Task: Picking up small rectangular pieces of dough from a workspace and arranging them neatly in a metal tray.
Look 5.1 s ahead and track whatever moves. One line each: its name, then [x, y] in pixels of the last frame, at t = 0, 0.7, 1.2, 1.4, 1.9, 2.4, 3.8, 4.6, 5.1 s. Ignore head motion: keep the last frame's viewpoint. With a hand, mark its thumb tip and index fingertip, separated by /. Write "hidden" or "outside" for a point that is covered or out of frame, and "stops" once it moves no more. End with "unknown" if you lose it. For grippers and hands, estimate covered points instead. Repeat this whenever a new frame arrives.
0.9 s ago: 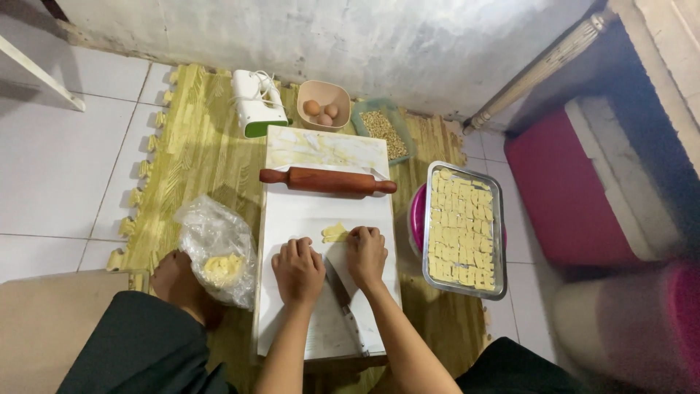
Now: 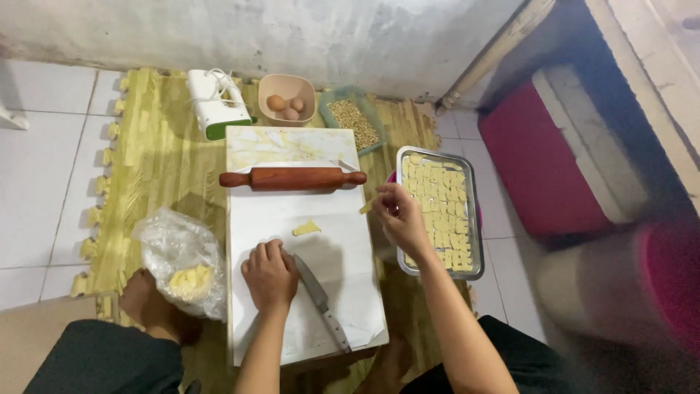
small yellow dough strip: [366, 207] [441, 170] [437, 194] [427, 228] [420, 249] [426, 255] hidden hidden hidden
right hand: [373, 205]/[374, 191] [451, 163]/[447, 150] [443, 188]/[434, 174] [433, 219]/[422, 210] [428, 247]/[419, 234] [430, 257]/[427, 244] [318, 233]/[320, 224] [316, 231]/[313, 221] [316, 233]/[318, 215]

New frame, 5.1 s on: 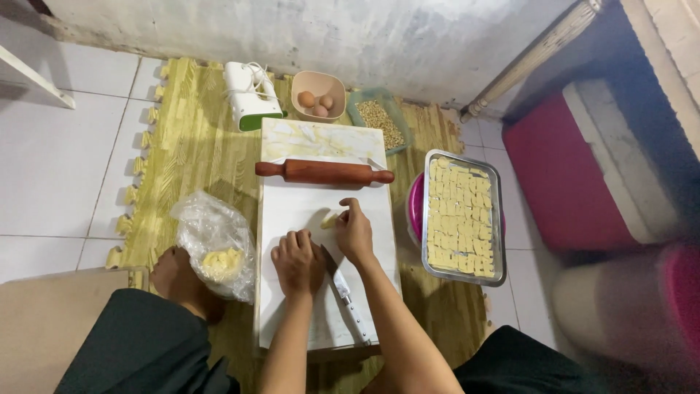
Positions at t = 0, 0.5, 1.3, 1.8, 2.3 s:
tapered yellow dough piece: [329, 221] [333, 209] [441, 251] hidden hidden
right hand: [340, 223]/[342, 205] [342, 203]/[348, 188] [438, 248]/[452, 237] [444, 252]/[454, 240] [460, 256]/[458, 242]

